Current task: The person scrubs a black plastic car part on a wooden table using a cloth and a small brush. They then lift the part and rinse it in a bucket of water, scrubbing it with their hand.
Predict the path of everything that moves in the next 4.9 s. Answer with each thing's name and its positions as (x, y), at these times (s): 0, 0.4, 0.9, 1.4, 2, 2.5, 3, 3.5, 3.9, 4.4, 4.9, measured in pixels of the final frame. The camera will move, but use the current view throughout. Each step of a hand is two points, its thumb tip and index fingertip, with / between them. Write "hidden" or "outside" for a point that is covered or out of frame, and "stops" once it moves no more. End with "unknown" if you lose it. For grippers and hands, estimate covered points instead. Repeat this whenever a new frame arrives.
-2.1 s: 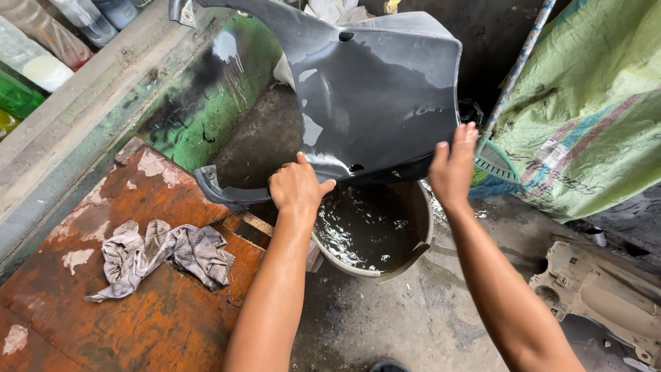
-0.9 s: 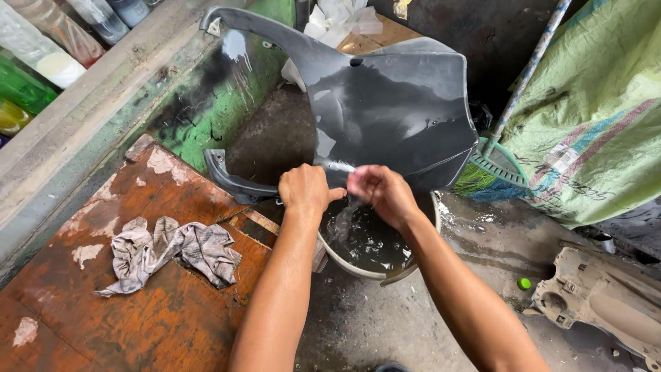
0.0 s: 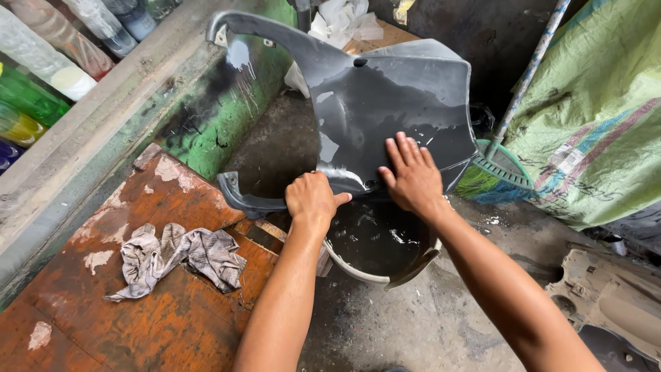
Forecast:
black plastic vehicle panel: (388, 124) (388, 128) (391, 126) (393, 133) (422, 125) (458, 91) (420, 55) (429, 40) (395, 49) (384, 49) (378, 48)
left hand: (351, 200)/(315, 185) (348, 201)/(315, 190) (350, 200)/(316, 191) (349, 204)/(315, 191) (353, 201)/(327, 167) (370, 182)/(348, 142) (373, 179)/(346, 147) (352, 139)/(338, 129) (273, 135)/(250, 130) (263, 135)/(250, 140) (259, 135)/(246, 137)
right hand: (380, 169)/(389, 140) (413, 158)/(437, 137) (401, 177)/(411, 152) (469, 167)/(482, 158) (494, 157)/(519, 151) (521, 165)/(527, 161) (415, 147)/(441, 153) (415, 124)/(448, 124) (420, 129)/(456, 119) (418, 128)/(436, 116) (403, 223)/(392, 222)

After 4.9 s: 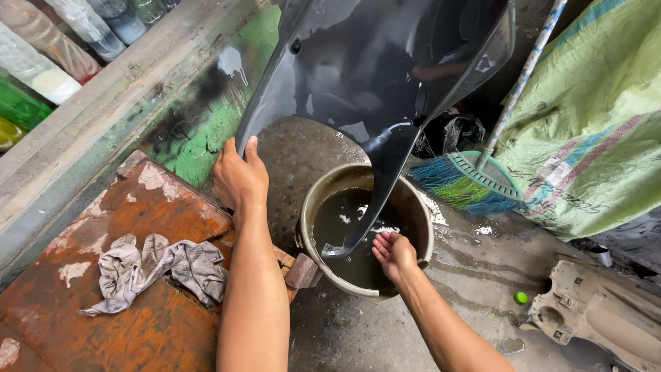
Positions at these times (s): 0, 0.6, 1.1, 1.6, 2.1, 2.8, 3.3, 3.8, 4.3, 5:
black plastic vehicle panel: (372, 60) (363, 55) (361, 61) (356, 56) (353, 55) (339, 56) (329, 61) stops
left hand: (251, 143)/(237, 145) (247, 142)/(231, 143) (246, 143)/(231, 145) (247, 147)/(234, 149) (246, 147)/(236, 152) (245, 152)/(237, 162) (245, 152)/(238, 163) (252, 143)/(243, 150) (253, 145)/(243, 153) (256, 146)/(248, 155)
right hand: (395, 233)/(384, 232) (384, 171)/(375, 172) (372, 180)/(366, 156) (352, 245)/(346, 242) (395, 230)/(391, 231) (372, 154)/(397, 138) (334, 230)/(368, 210) (375, 185)/(380, 181) (353, 212)/(355, 212) (372, 198)/(367, 203)

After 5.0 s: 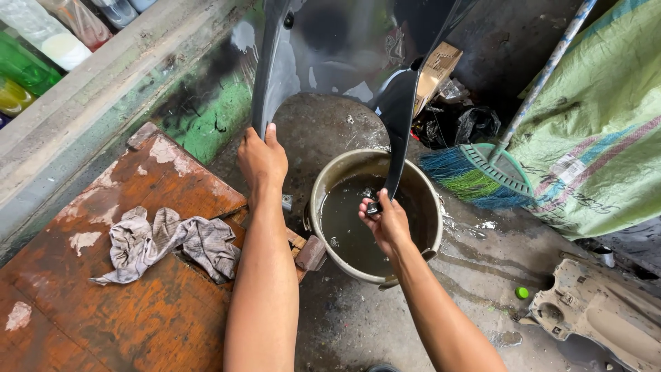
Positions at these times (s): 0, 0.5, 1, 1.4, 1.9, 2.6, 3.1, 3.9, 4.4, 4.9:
black plastic vehicle panel: (351, 43) (361, 37) (367, 47) (353, 59) (333, 83) (318, 74) (338, 72) (306, 55) (311, 62) (307, 63)
left hand: (271, 129)/(262, 138) (306, 140)/(291, 156) (325, 172)/(303, 177) (323, 141)/(279, 124) (293, 124)/(254, 119) (286, 122)/(247, 122) (278, 106)/(235, 100) (250, 88)/(202, 95) (258, 91)/(212, 104) (252, 91)/(210, 106)
right hand: (385, 189)/(379, 194) (429, 176)/(432, 180) (456, 181)/(463, 192) (469, 186)/(476, 195) (469, 180)/(473, 187) (380, 226)/(384, 198) (405, 214)/(400, 192) (399, 195)/(395, 168) (369, 221)/(363, 228) (352, 143)/(334, 136)

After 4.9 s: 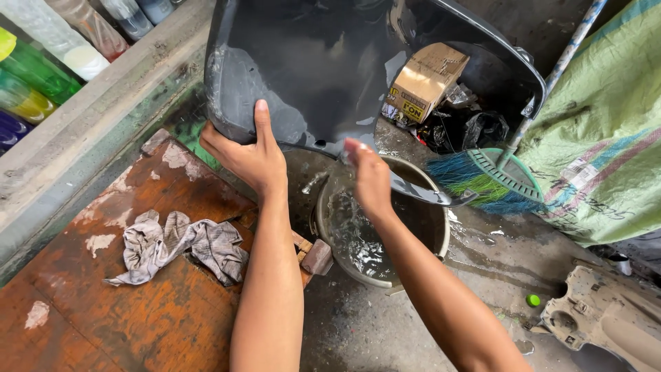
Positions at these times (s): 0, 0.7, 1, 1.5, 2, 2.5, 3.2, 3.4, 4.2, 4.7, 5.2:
black plastic vehicle panel: (315, 68) (323, 64) (315, 61) (322, 66) (323, 70) (306, 80) (292, 100) (293, 105) (286, 117) stops
left hand: (261, 97)/(220, 113) (263, 99)/(219, 116) (261, 99)/(219, 116) (266, 95)/(222, 112) (269, 98)/(224, 113) (266, 103)/(229, 120) (256, 117)/(221, 132) (262, 115)/(223, 128) (253, 120)/(216, 131) stops
right hand: (361, 148)/(343, 140) (396, 205)/(403, 183) (440, 217)/(432, 188) (389, 211)/(401, 185) (426, 230)/(423, 205) (427, 189)/(445, 171) (407, 228)/(402, 230) (380, 219)/(375, 222) (401, 158)/(422, 136) (371, 178)/(378, 153) (443, 127)/(472, 116)

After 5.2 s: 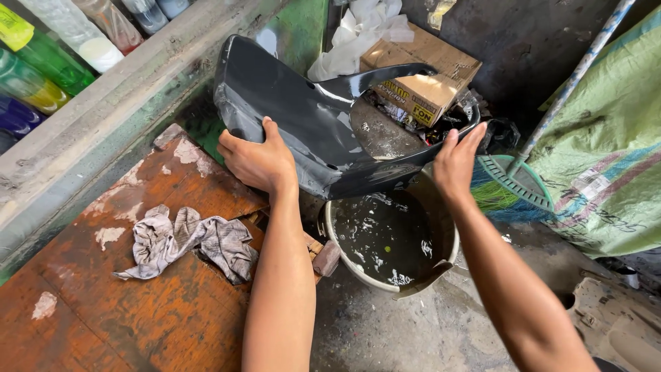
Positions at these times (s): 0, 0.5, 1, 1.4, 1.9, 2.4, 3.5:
black plastic vehicle panel: (294, 120) (297, 117) (298, 119) (295, 119) (298, 119) (320, 137) (315, 125)
left hand: (265, 120)/(227, 129) (267, 120)/(228, 129) (268, 120)/(231, 130) (268, 122)/(229, 131) (269, 121)/(231, 127) (281, 121)/(263, 133) (287, 126)/(272, 142)
right hand: (453, 132)/(481, 122) (376, 187)/(411, 169) (406, 225)/(405, 233) (422, 168)/(411, 169) (369, 226)/(371, 226) (364, 194)/(356, 202) (345, 213)/(353, 186)

